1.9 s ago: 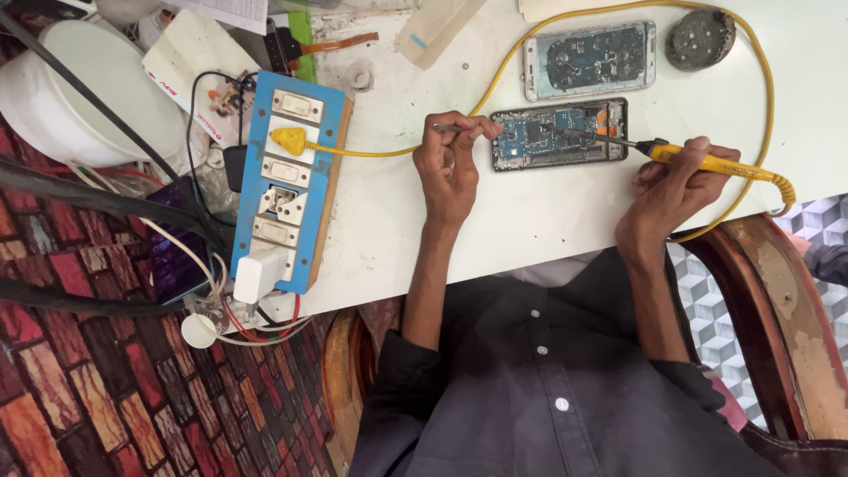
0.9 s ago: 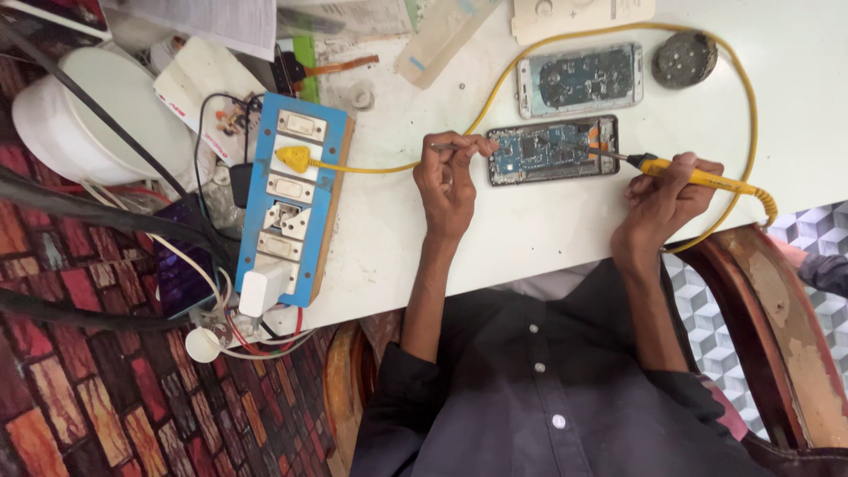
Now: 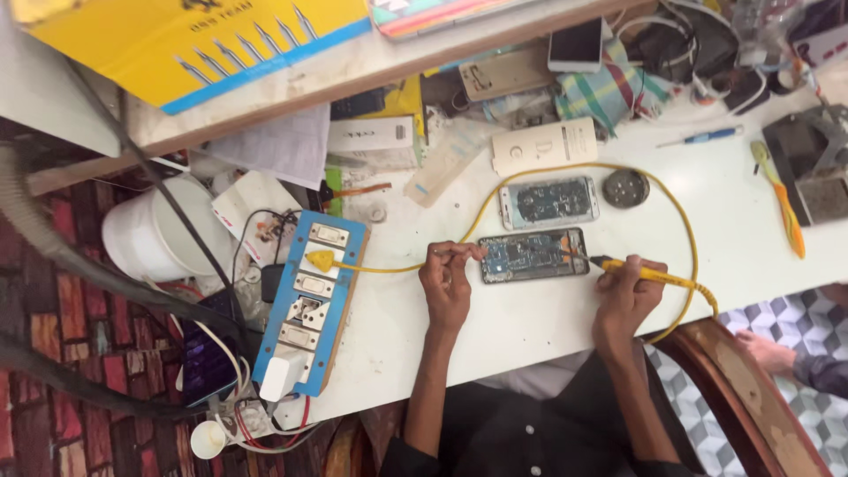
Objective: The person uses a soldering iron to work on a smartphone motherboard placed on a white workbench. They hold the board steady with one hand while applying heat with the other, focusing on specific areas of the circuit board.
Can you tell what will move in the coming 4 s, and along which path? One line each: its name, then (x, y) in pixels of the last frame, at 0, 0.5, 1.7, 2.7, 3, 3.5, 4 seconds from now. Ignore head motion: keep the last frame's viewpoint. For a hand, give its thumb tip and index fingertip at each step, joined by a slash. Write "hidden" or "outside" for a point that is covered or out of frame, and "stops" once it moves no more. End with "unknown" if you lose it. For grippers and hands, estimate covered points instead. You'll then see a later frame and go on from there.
yellow soldering iron: (636, 272) (624, 265) (624, 262) (625, 264) (620, 265) stops
left hand: (463, 251)/(463, 250) (457, 250)/(458, 250) (463, 248)/(446, 212) (485, 255)/(475, 222) (484, 256)/(476, 226) (474, 262)/(470, 246) (471, 252)/(461, 231)
right hand: (637, 258)/(631, 264) (620, 253)/(614, 258) (620, 248)/(613, 254) (620, 251)/(615, 257) (616, 252)/(608, 255) (606, 250)/(601, 256) (608, 249)/(602, 256)

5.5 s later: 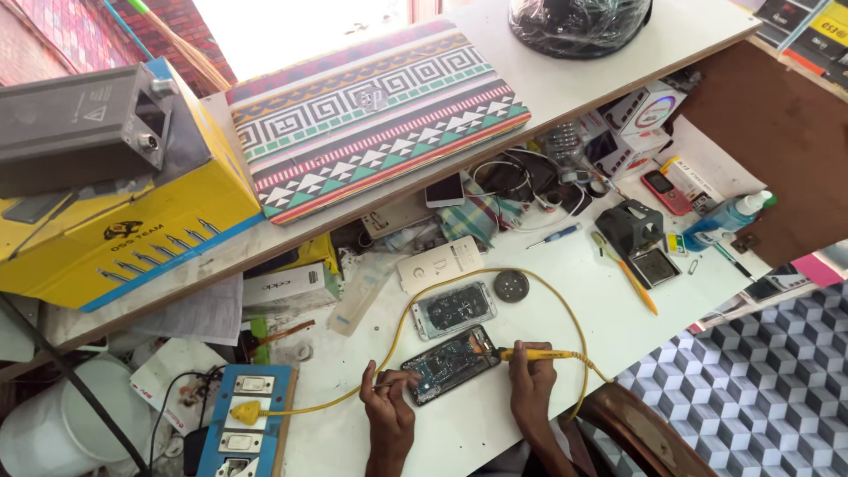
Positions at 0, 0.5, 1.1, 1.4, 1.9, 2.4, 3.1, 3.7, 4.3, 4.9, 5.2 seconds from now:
left hand: (400, 378)/(373, 355) (391, 379)/(351, 355) (397, 381)/(366, 357) (396, 377)/(366, 352) (392, 373)/(362, 352) (395, 377)/(366, 354) (395, 381)/(369, 358) (399, 381)/(373, 361) (397, 383)/(374, 364) stops

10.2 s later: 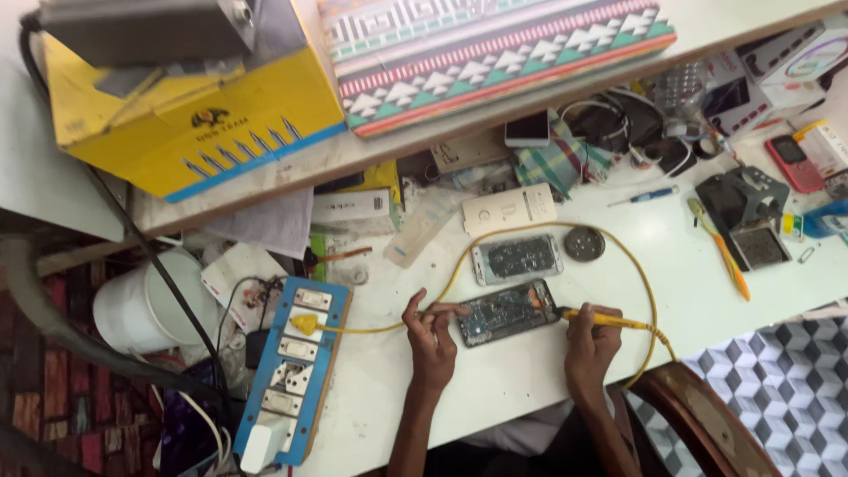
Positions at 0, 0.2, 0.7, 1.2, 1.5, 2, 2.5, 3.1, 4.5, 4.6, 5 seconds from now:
yellow soldering iron: (596, 318) (608, 325) (614, 324) (610, 321) (616, 327) (617, 327) (617, 330) (620, 332) (614, 331) stops
right hand: (589, 308)/(584, 312) (605, 312)/(599, 317) (611, 312)/(603, 320) (605, 309)/(599, 316) (613, 314)/(606, 320) (614, 314)/(607, 321) (615, 314)/(608, 323) (619, 318)/(613, 325) (612, 315)/(608, 327) stops

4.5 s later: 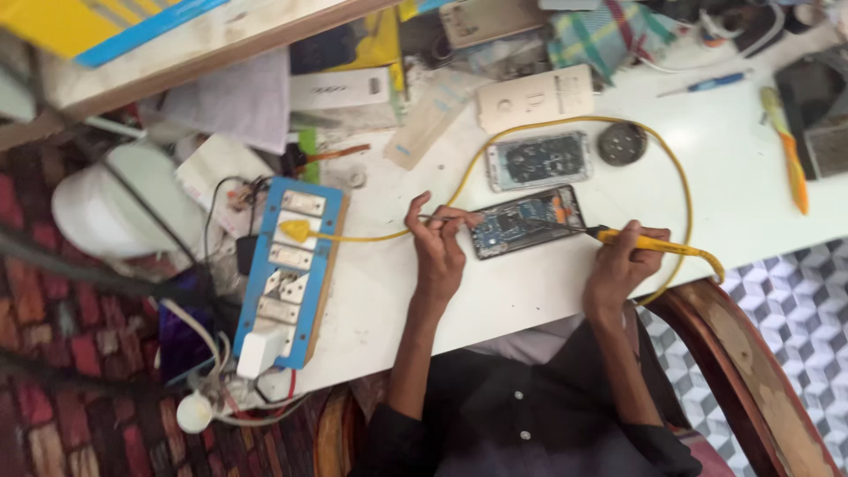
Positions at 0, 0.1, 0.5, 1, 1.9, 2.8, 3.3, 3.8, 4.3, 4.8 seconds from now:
yellow soldering iron: (636, 241) (635, 240) (635, 237) (632, 234) (632, 229) (639, 220) (632, 214) (625, 216) (616, 225) (618, 229)
left hand: (451, 218)/(434, 193) (451, 217)/(433, 195) (452, 215)/(436, 194) (451, 216)/(434, 193) (455, 213)/(437, 192) (462, 212)/(446, 188) (460, 203)/(443, 181) (458, 206)/(443, 189) (452, 221)/(434, 199) (451, 221)/(428, 196)
right hand: (637, 224)/(630, 237) (636, 221)/(631, 234) (635, 219)/(632, 231) (631, 216)/(628, 226) (630, 212)/(627, 222) (648, 203)/(634, 217) (632, 194)/(629, 205) (620, 203)/(615, 212) (610, 211)/(603, 219) (614, 212)/(606, 220)

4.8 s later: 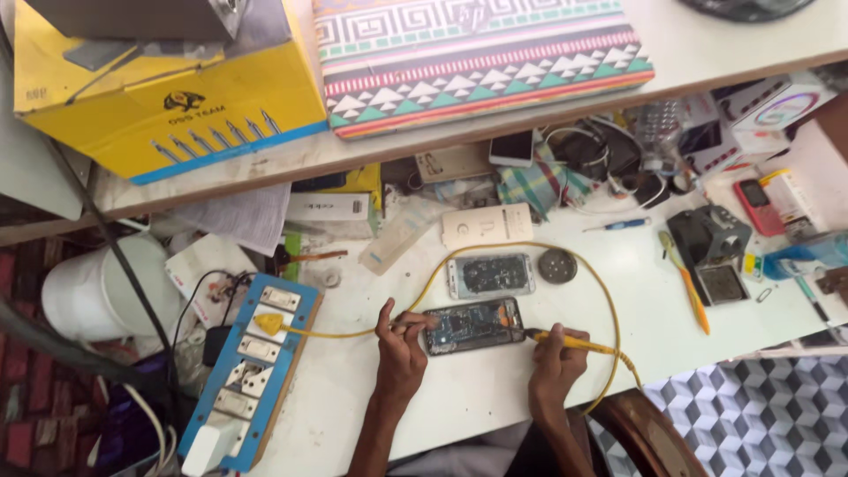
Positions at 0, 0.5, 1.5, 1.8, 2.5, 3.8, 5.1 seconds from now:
left hand: (415, 325)/(396, 301) (411, 323)/(384, 296) (414, 310)/(393, 280) (420, 318)/(397, 285) (430, 326)/(410, 300) (416, 320)/(394, 291) (418, 320)/(398, 295)
right hand: (559, 327)/(554, 334) (559, 331)/(553, 340) (558, 323)/(551, 334) (562, 326)/(555, 333) (577, 332)/(572, 340) stops

